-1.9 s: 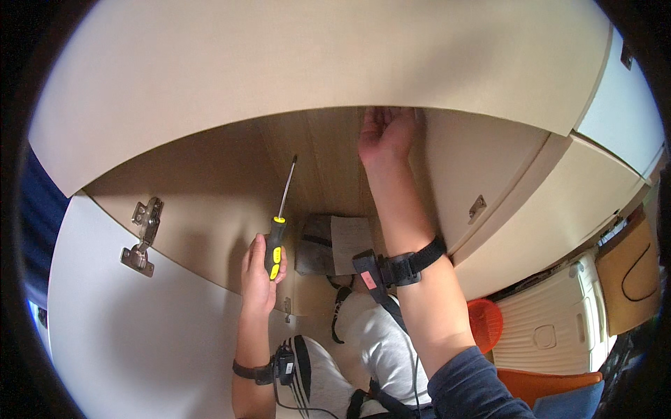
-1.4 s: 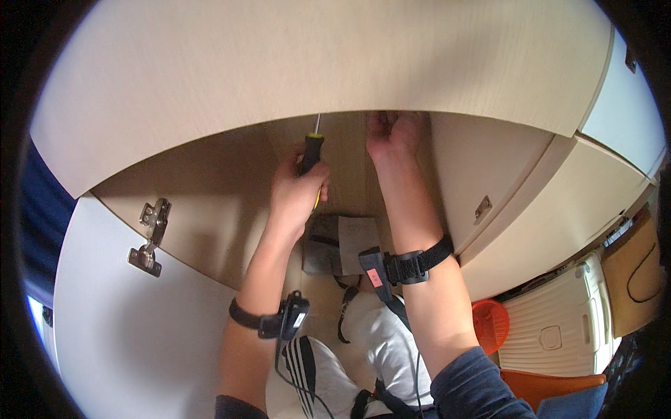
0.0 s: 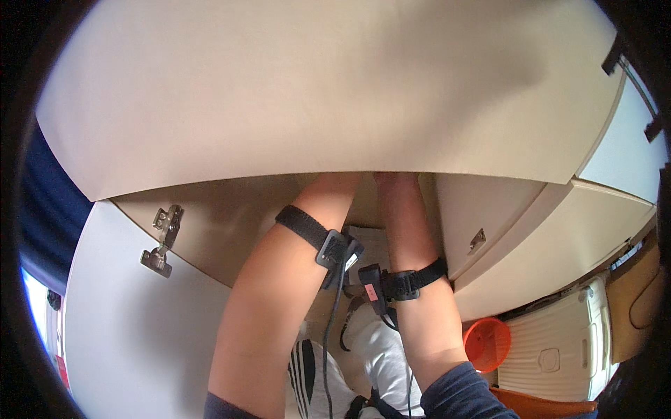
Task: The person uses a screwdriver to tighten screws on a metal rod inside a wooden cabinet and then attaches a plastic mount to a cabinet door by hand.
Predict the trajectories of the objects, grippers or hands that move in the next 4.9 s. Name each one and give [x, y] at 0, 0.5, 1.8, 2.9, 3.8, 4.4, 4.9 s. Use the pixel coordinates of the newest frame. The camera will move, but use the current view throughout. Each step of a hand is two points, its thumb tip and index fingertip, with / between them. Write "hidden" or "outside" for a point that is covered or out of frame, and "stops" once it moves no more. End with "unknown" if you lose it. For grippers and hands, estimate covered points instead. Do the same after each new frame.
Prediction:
right hand: [420, 121]/[396, 104] [418, 125]/[396, 106] [371, 315]/[371, 300] [372, 309]/[373, 296] [371, 307]/[375, 294] [345, 334]/[341, 321] [392, 357]/[373, 375]

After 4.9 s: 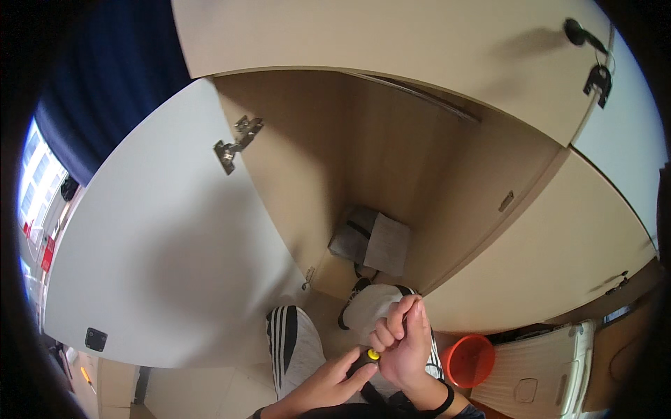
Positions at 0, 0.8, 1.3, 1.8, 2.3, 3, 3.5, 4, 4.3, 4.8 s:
black and yellow screwdriver: [373, 355] [356, 314] [303, 304] [297, 303] [298, 302] [297, 302] [302, 302] [299, 302] [298, 302] [307, 302]
left hand: [370, 368]/[369, 361] [353, 362]/[348, 339] [303, 334]/[300, 325] [299, 332]/[297, 324] [300, 332]/[297, 324] [300, 331]/[297, 323] [301, 332]/[298, 323] [301, 332]/[298, 323] [301, 331]/[298, 323] [309, 340]/[301, 326]
right hand: [421, 303]/[400, 316] [359, 300]/[339, 306] [452, 130]/[451, 134] [465, 102]/[462, 99] [480, 92]/[484, 90] [473, 87]/[475, 88] [478, 88]/[488, 86] [476, 98]/[480, 101] [454, 114]/[451, 117] [303, 312]/[301, 322]

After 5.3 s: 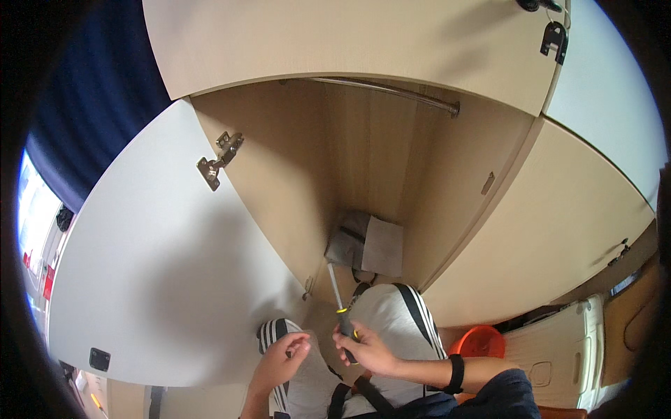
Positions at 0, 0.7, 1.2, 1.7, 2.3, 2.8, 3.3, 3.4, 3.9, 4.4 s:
black and yellow screwdriver: [343, 312] [305, 331] [307, 333] [308, 334] [309, 332] stops
metal hanging rod: [383, 88] [383, 88] [367, 83] [372, 81] [376, 83] [368, 81] [373, 71] [372, 73] [369, 75] [376, 75]
left hand: [310, 348]/[309, 337] [307, 321]/[315, 329] [306, 321]/[314, 327] [307, 322]/[316, 328] [308, 320]/[317, 327] [312, 321]/[319, 327] stops
right hand: [335, 339]/[335, 336] [342, 223]/[349, 210] [399, 97]/[398, 83] [409, 91]/[413, 85] [411, 90]/[419, 90] [396, 90]/[400, 81] [389, 78]/[401, 74] [389, 80]/[401, 77] [383, 78]/[396, 78] [395, 84]/[401, 77]

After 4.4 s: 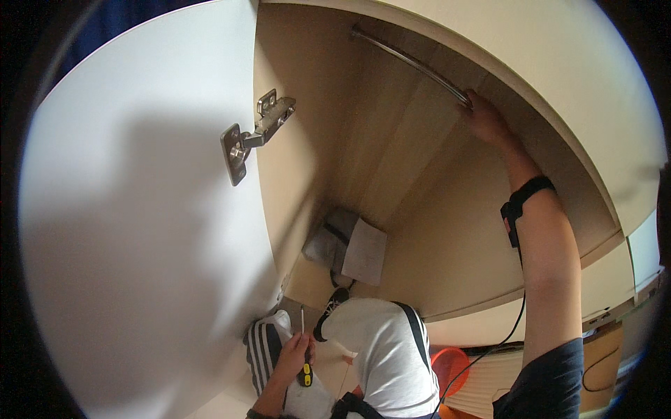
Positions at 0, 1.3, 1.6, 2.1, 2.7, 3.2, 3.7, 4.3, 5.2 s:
metal hanging rod: [447, 84] [445, 66] [450, 65] [453, 68] [446, 72] [447, 72] [450, 72] [438, 79] [478, 99]
round metal rod socket: [524, 154] [524, 154] [524, 154] [536, 122] [525, 123] [530, 128] [529, 125] [503, 131] [512, 153]
right hand: [462, 102]/[466, 95] [480, 97]/[492, 83] [491, 97]/[505, 91] [507, 102]/[530, 102] [503, 114]/[517, 109] [506, 115]/[518, 111] [508, 114]/[522, 107] [485, 132]/[495, 121] [343, 282]/[332, 284]

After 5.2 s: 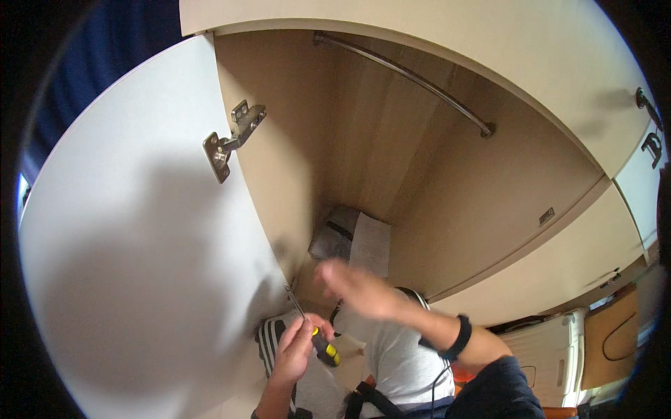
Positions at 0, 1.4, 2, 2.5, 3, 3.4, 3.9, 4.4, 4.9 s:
black and yellow screwdriver: [313, 329] [375, 70] [377, 75] [371, 72] [366, 68] [410, 82] [396, 70] [385, 58] [391, 74]
left hand: [309, 320]/[324, 324] [294, 330]/[291, 329] [295, 329]/[292, 328] [294, 330]/[291, 329] [293, 328]/[290, 328] [294, 326]/[291, 325] [297, 324]/[293, 324] stops
right hand: [335, 263]/[329, 268] [402, 78]/[398, 79] [399, 69]/[394, 74] [398, 71]/[393, 75] [400, 73]/[395, 79] [417, 60]/[402, 68] [419, 53]/[400, 62] [410, 54]/[407, 60] [404, 53]/[408, 54]

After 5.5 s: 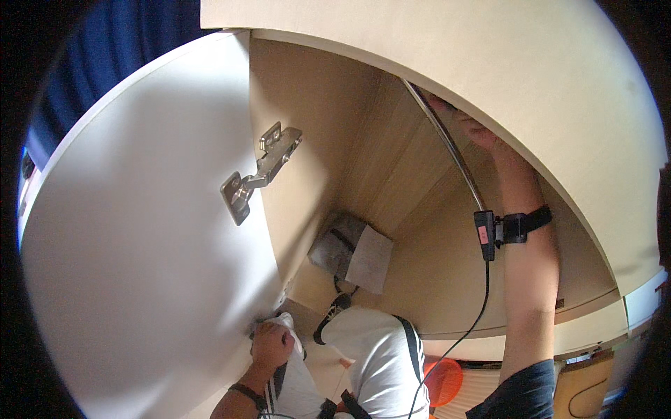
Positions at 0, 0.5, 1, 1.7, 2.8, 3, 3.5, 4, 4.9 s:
black and yellow screwdriver: [428, 96] [428, 91] [427, 85] [432, 82] [423, 83] [426, 80] [421, 76] [426, 78] [460, 112]
left hand: [288, 336]/[285, 334] [294, 334]/[290, 333] [290, 337]/[286, 337] [295, 335]/[293, 334] [297, 333]/[295, 332] [297, 333]/[295, 331] [294, 335]/[290, 335] [296, 335]/[293, 335] [425, 180]/[398, 164]
right hand: [470, 80]/[456, 82] [465, 93]/[475, 89] [458, 93]/[454, 101] [455, 89]/[454, 90] [462, 98]/[450, 102] [469, 79]/[460, 93] [470, 80]/[465, 93] [469, 102]/[465, 108] [474, 102]/[466, 106]

